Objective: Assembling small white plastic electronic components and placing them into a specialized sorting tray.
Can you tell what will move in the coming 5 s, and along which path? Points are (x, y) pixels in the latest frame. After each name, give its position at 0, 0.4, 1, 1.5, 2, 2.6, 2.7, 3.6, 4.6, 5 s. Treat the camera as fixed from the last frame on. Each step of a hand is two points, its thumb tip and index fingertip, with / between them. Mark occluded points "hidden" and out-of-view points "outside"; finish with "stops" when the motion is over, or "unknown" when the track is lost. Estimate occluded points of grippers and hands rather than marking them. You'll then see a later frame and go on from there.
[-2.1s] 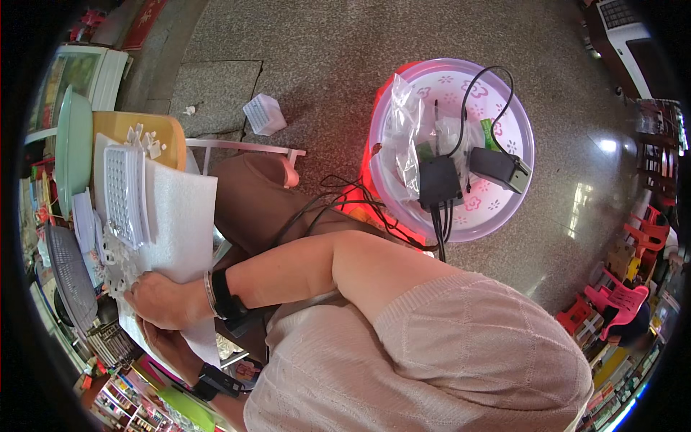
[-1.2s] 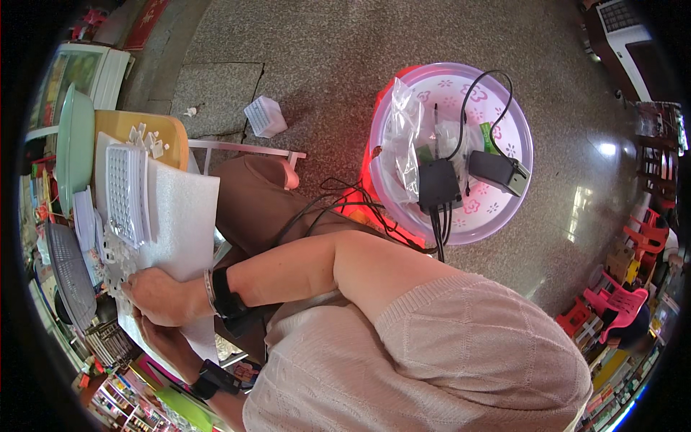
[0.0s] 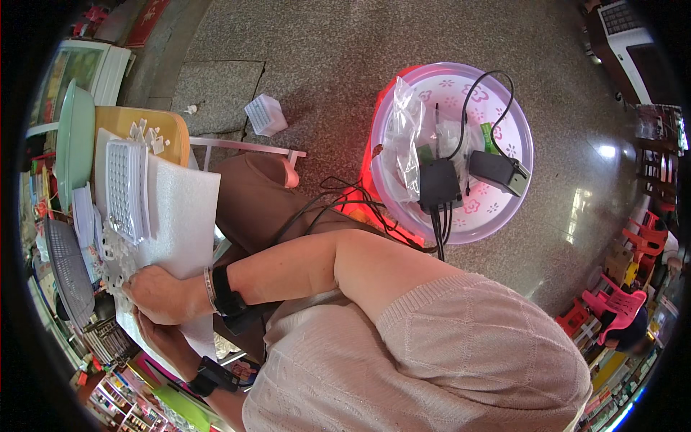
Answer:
left hand: (142, 310)/(143, 294) (138, 310)/(140, 293) (142, 307)/(140, 292) (149, 310)/(141, 295) (146, 309)/(141, 294) (143, 312)/(140, 297) (145, 311)/(142, 297) (140, 312)/(142, 296) (113, 314)/(108, 301) (59, 245)/(56, 226)
right hand: (144, 304)/(137, 294) (142, 305)/(138, 295) (147, 302)/(142, 292) (149, 302)/(142, 290) (148, 305)/(141, 295) (146, 309)/(138, 297) (145, 309)/(138, 297) (144, 309)/(138, 298) (155, 296)/(148, 287) (155, 293)/(151, 292)

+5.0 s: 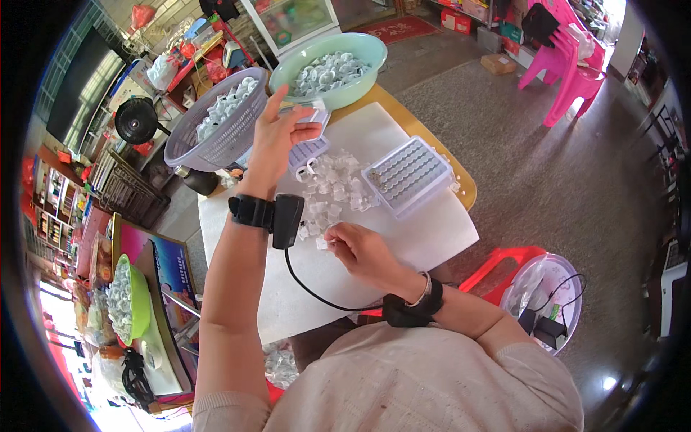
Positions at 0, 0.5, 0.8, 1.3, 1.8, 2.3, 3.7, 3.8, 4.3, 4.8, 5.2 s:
left hand: (299, 110)/(301, 97) (292, 190)/(300, 185) (287, 207)/(297, 200) (261, 202)/(256, 194) (272, 210)/(268, 200) (285, 217)/(281, 201) (261, 233)/(258, 218) (261, 233)/(257, 219) (251, 236)/(246, 227) stops
right hand: (336, 243)/(333, 239) (340, 266)/(336, 258) (368, 139)/(372, 141) (360, 125)/(364, 125) (329, 99)/(324, 93) (330, 221)/(322, 210) (301, 232)/(303, 222) (296, 234)/(298, 223) (289, 229)/(289, 218) stops

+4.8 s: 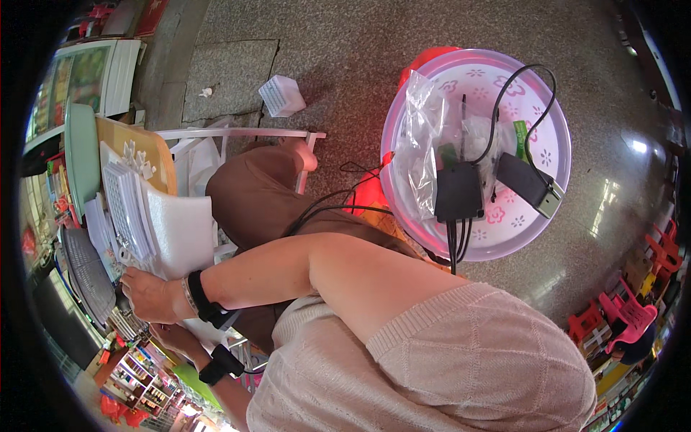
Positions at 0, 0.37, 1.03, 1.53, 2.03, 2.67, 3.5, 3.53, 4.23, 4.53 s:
round white plastic housing: hidden hidden hidden hidden hidden (155, 316) (140, 281) (141, 280) (142, 294) (142, 292)
left hand: (161, 314)/(159, 313) (160, 313)/(158, 311) (164, 319)/(161, 317) (165, 311)/(161, 309) (149, 308)/(145, 293) (145, 311)/(148, 297) (142, 293)/(140, 277) (142, 293)/(140, 276) (138, 302)/(134, 281) (139, 301)/(135, 281)
right hand: (151, 308)/(148, 302) (149, 310)/(146, 303) (150, 312)/(147, 304) (156, 310)/(153, 303) (156, 295)/(149, 292) (145, 316)/(142, 313) (140, 269)/(136, 263) (143, 270)/(139, 265) (113, 222)/(118, 215) (123, 216)/(128, 207)

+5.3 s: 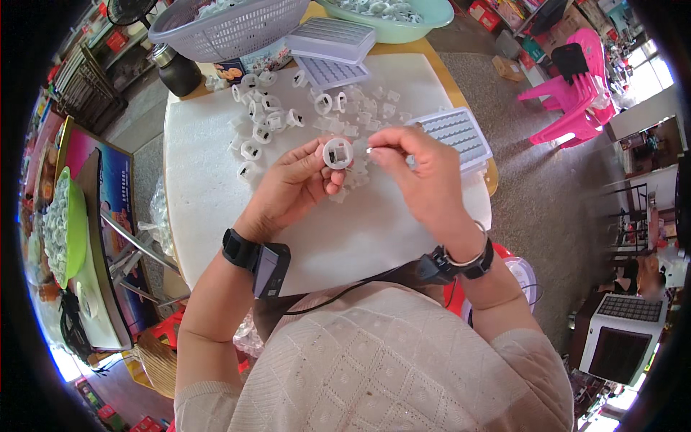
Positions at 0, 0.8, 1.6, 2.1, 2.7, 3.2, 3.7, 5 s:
round white plastic housing: (338, 153) (347, 171) (340, 160) (342, 161) (344, 161) (349, 163) (350, 164) (347, 176)
silver button battery: (369, 150) hidden (344, 161) (345, 162) (347, 162) hidden hidden hidden
silver button battery: hidden hidden hidden hidden (442, 141) (353, 163) hidden hidden
left hand: (320, 145)/(345, 141) (338, 161)/(357, 160) (329, 152)/(350, 150) (329, 153)/(351, 152) (332, 155)/(353, 152) (336, 156)/(359, 155) (337, 156)/(359, 155) (340, 163)/(360, 168)
right hand: (382, 151)/(380, 143) (354, 171)/(361, 162) (434, 154)/(437, 147) (443, 152)/(445, 144) (442, 148)/(445, 143) (362, 171)/(357, 159) (361, 166)/(357, 149) (353, 170)/(356, 168)

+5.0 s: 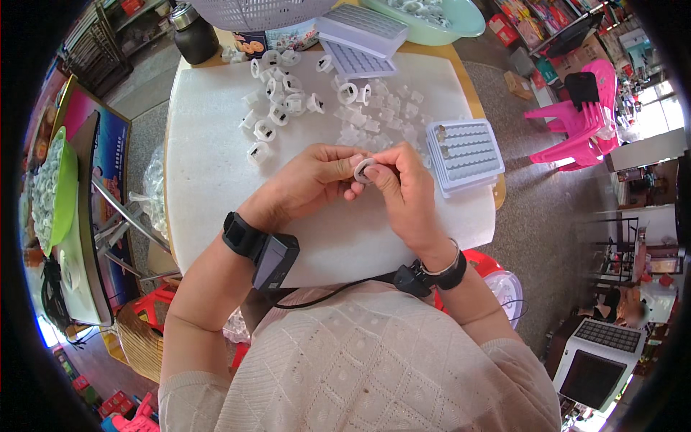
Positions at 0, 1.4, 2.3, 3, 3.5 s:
round white plastic housing: (365, 171) (372, 165) (373, 164) (379, 159) (353, 124)
left hand: (360, 157)/(378, 164) (359, 153)/(376, 161) (361, 151)/(377, 159) (364, 149)/(378, 150) (333, 125)/(350, 116)
right hand: (374, 166)/(375, 164) (382, 169)/(384, 145) (380, 178)/(384, 149) (392, 160)/(390, 154) (390, 180)/(387, 168)

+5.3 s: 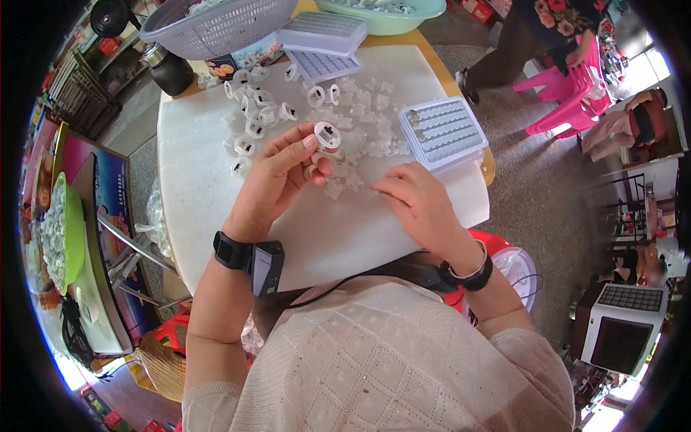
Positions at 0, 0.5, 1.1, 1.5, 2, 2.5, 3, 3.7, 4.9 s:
round white plastic housing: (327, 135) (331, 136) (321, 143) (343, 154) (346, 164) (358, 154) (351, 159) (352, 156) (344, 157)
small translucent plastic cover: hidden (392, 194) (382, 188) (359, 165) (349, 165) (358, 157) (355, 157) (352, 159) hidden
left hand: (310, 136)/(329, 128) (314, 138)/(332, 130) (307, 146)/(322, 133) (328, 156)/(348, 142) (334, 165)/(353, 151) (340, 161)/(348, 147) (337, 157)/(339, 152) (336, 152)/(344, 142) (337, 160)/(336, 158)
right hand: (388, 198)/(380, 187) (397, 201)/(396, 189) (397, 193)/(391, 185) (379, 173)/(374, 162) (371, 169)/(365, 161) (370, 164)/(370, 150) (367, 156)/(365, 148) (369, 151)/(358, 146) (353, 162)/(349, 151)

